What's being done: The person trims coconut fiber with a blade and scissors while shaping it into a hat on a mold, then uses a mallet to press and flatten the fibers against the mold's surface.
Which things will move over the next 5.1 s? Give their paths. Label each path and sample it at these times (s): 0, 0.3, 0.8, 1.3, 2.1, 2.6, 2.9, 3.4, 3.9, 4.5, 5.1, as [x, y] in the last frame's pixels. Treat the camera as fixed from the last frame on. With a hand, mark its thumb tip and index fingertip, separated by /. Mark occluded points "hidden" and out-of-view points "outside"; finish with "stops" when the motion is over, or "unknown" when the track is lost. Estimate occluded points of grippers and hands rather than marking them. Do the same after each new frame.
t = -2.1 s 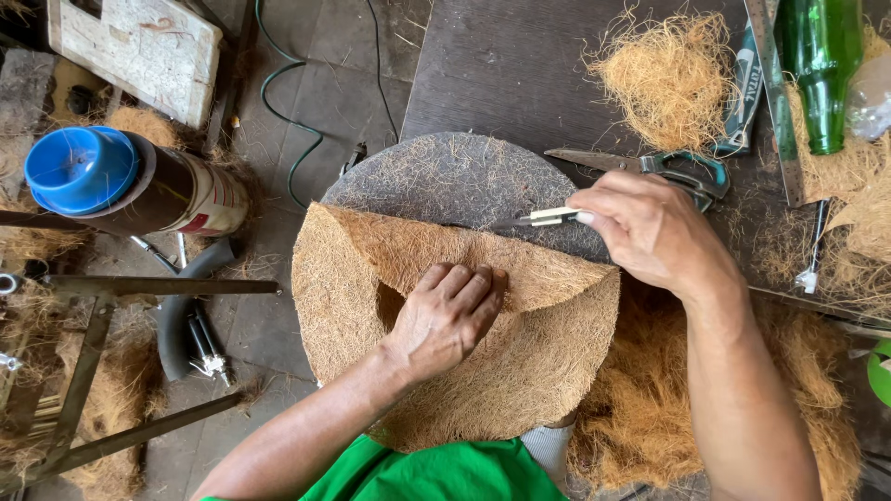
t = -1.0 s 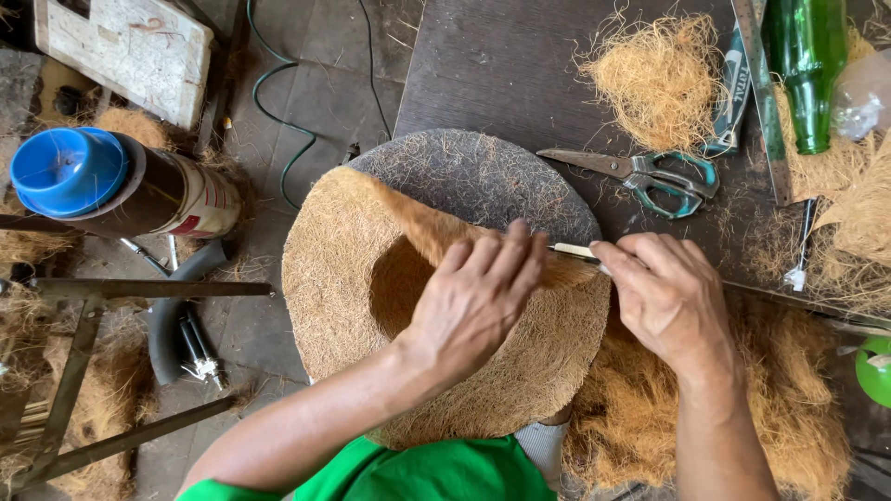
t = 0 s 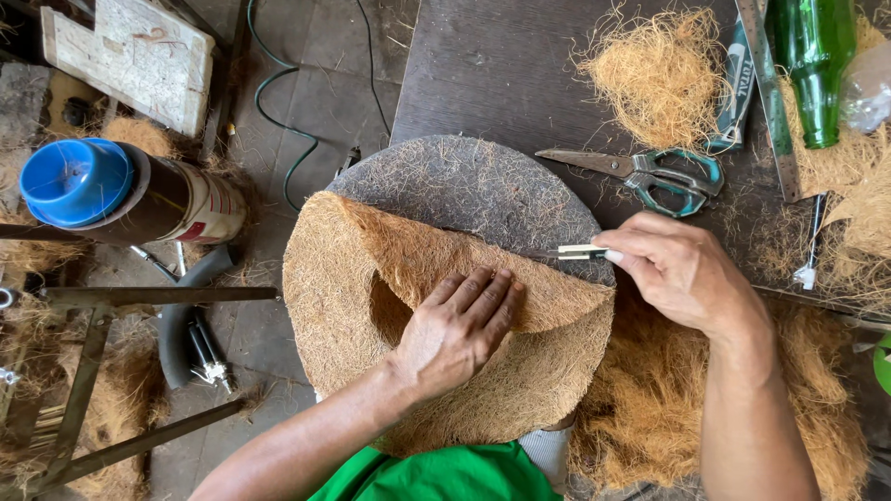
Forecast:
coconut fiber hat: [440, 317] [437, 316] [437, 301] [440, 307] [444, 304] [444, 308] [438, 308] [444, 306] [447, 304] stops
cream and black utility knife: [582, 252] [608, 260] [632, 294] [628, 284] [655, 330] [626, 274] [604, 278] [643, 319] [659, 296] [595, 286] [611, 305]
left hand: [501, 321]/[519, 284] [499, 324]/[515, 283] [552, 284]/[577, 238] [522, 304]/[538, 292] [565, 301]/[612, 259] [542, 332]/[543, 330] [530, 337]/[538, 333] [534, 337]/[538, 330] [553, 334]/[563, 315] [545, 336]/[556, 330] [513, 355]/[543, 328]
right hand: [616, 256]/[594, 240] [640, 266]/[618, 250] [677, 309]/[653, 291] [661, 297]/[646, 277] [714, 358]/[689, 331] [658, 289]/[649, 269] [640, 286]/[616, 273] [678, 337]/[658, 312] [699, 319]/[688, 295] [629, 296]/[608, 281] [648, 312]/[624, 298]

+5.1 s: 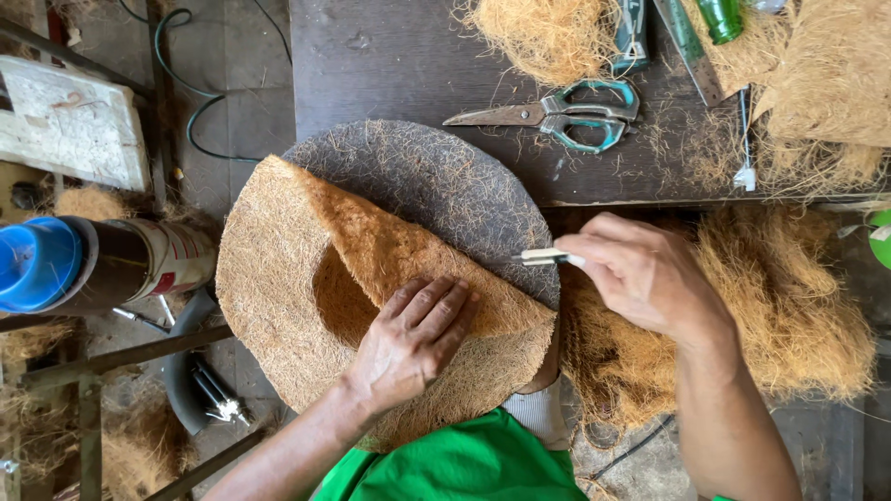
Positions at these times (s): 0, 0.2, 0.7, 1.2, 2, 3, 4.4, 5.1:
coconut fiber hat: [379, 295] [374, 296] [388, 322] [384, 308] [380, 315] [378, 307] [375, 297] [366, 302]
cream and black utility knife: [546, 256] [570, 265] [551, 191] [547, 222] [564, 251] [531, 250] [532, 279] [540, 331]
left hand: [454, 330]/[478, 297] [459, 316]/[480, 290] [458, 213]/[463, 216] [471, 285]/[470, 269] [471, 318]/[476, 280] [461, 323]/[472, 304] [446, 331]/[448, 325] [442, 326]/[445, 324]
right hand: [583, 255]/[556, 246] [599, 270]/[581, 252] [591, 194]/[567, 177] [573, 226]/[556, 214] [594, 249]/[572, 236] [564, 250]/[541, 234] [565, 295]/[550, 272] [570, 334]/[553, 322]

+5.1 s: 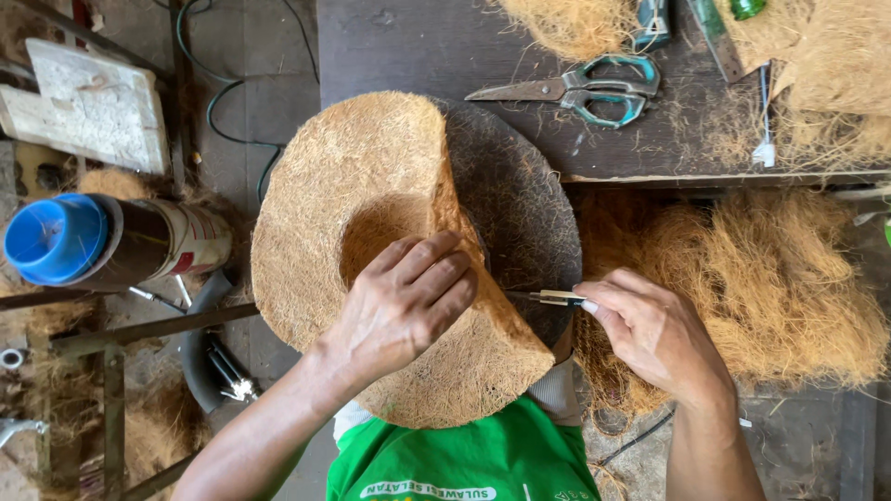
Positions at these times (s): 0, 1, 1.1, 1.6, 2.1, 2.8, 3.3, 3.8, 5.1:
coconut fiber hat: [397, 260] [351, 213] [385, 161] [366, 210] [319, 234] [316, 234] [409, 217] [414, 217] [367, 254]
cream and black utility knife: [561, 298] hidden hidden [606, 126] [615, 89] [539, 72] [529, 64] [519, 56] hidden
left hand: [469, 285]/[473, 283] outside outside [260, 314]/[273, 305] [322, 299]/[228, 190] [327, 296]/[211, 174] [367, 308]/[284, 202] [355, 276]/[327, 190] [193, 278]/[145, 234]
right hand: [590, 301]/[573, 291] [600, 251]/[602, 215] [609, 216]/[616, 179] [621, 166]/[623, 125] [632, 123]/[630, 86] [556, 96]/[552, 72] [583, 143]/[597, 88] [511, 215]/[526, 162] [598, 99]/[590, 89]

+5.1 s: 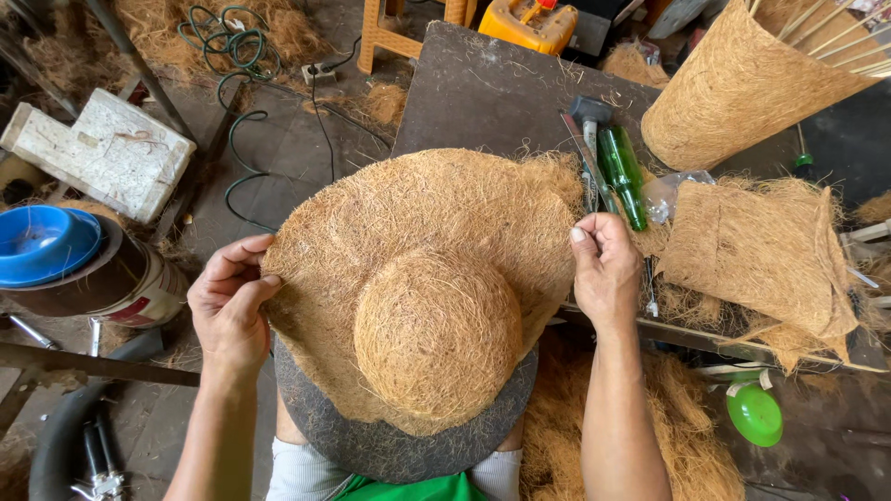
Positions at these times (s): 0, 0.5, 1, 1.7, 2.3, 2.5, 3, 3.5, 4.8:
coconut fiber hat: [425, 292] [437, 314] [434, 309] [438, 312] [440, 310] [437, 304] [432, 304] stops
teal-handled scissors: [561, 247] [561, 247] [561, 247] [561, 247] [561, 247] [561, 247] [583, 245] [609, 241] [576, 237]
left hand: [277, 281]/[262, 238] [513, 253]/[539, 173] [532, 224]/[533, 223] [537, 225]/[532, 236] [531, 216]/[533, 225] [503, 204]/[514, 215] [495, 191]/[513, 202] [492, 191]/[469, 194] [500, 190]/[507, 199]
right hand: [581, 235]/[578, 228] [565, 247]/[563, 243] [544, 250]/[548, 248] [547, 239]/[539, 237] [553, 244]/[559, 222] [602, 234]/[606, 214] [561, 269]/[551, 259] [598, 275]/[622, 249] [596, 257]/[619, 242]

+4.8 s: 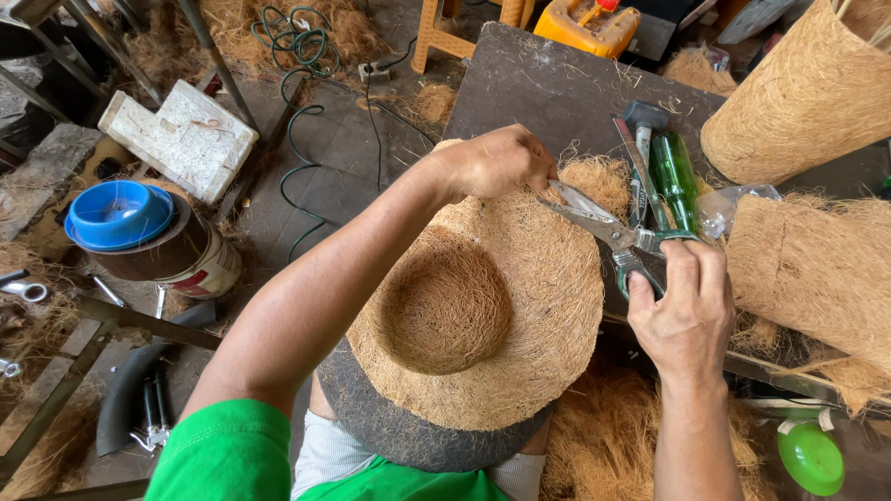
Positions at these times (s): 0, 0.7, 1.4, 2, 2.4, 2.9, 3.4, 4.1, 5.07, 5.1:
coconut fiber hat: [468, 289] [472, 292] [477, 277] [476, 281] [475, 280] [465, 275] [416, 280] [413, 285] [405, 272] [406, 273]
cream and black utility knife: hidden hidden hidden hidden hidden hidden [550, 238] [549, 286] [498, 325] [496, 324]
teal-handled scissors: [622, 238] [629, 253] hidden hidden hidden [588, 255] stops
left hand: [546, 187]/[553, 196] [541, 185]/[555, 199] [566, 182]/[563, 177] [440, 262]/[406, 212] [477, 346]/[423, 247] [480, 328]/[426, 239] [415, 328]/[375, 228] [444, 333]/[424, 243] [487, 399]/[482, 360] [493, 406]/[487, 359]
right hand: [641, 262]/[668, 248] [642, 268]/[664, 266] [615, 266]/[609, 262] [584, 289]/[608, 257] [577, 290]/[603, 254] [575, 287]/[578, 272] [571, 259]/[567, 245] [548, 299]/[551, 271] [510, 341]/[495, 314] [509, 339]/[494, 312]

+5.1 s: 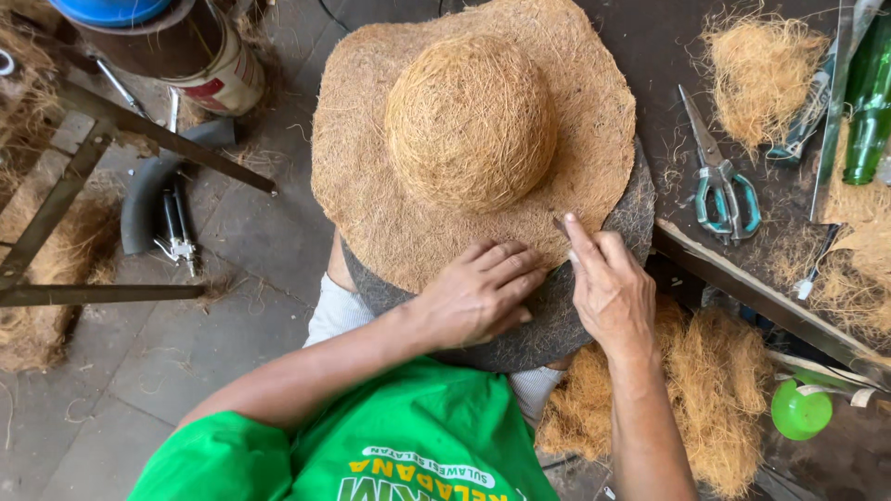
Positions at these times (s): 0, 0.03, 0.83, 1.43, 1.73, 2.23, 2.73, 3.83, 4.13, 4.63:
cream and black utility knife: [568, 234] [567, 232] [558, 224] [559, 224] [560, 223] [559, 224] [557, 224] [569, 222] [586, 220] [585, 244]
left hand: [537, 319]/[541, 274] [539, 325]/[546, 272] [533, 311]/[546, 270] [532, 311]/[545, 270] [533, 311]/[545, 270] [532, 310]/[544, 271] [533, 311]/[544, 269] [532, 311]/[543, 271] [537, 309]/[547, 268] [526, 249]/[517, 257]
right hand: [577, 256]/[569, 220] [577, 254]/[568, 217] [575, 245]/[558, 214] [574, 242]/[557, 211] [575, 241]/[559, 208] [572, 243]/[556, 212] [571, 244]/[554, 215] [586, 242]/[573, 211] [592, 229]/[581, 209] [595, 252]/[584, 244]

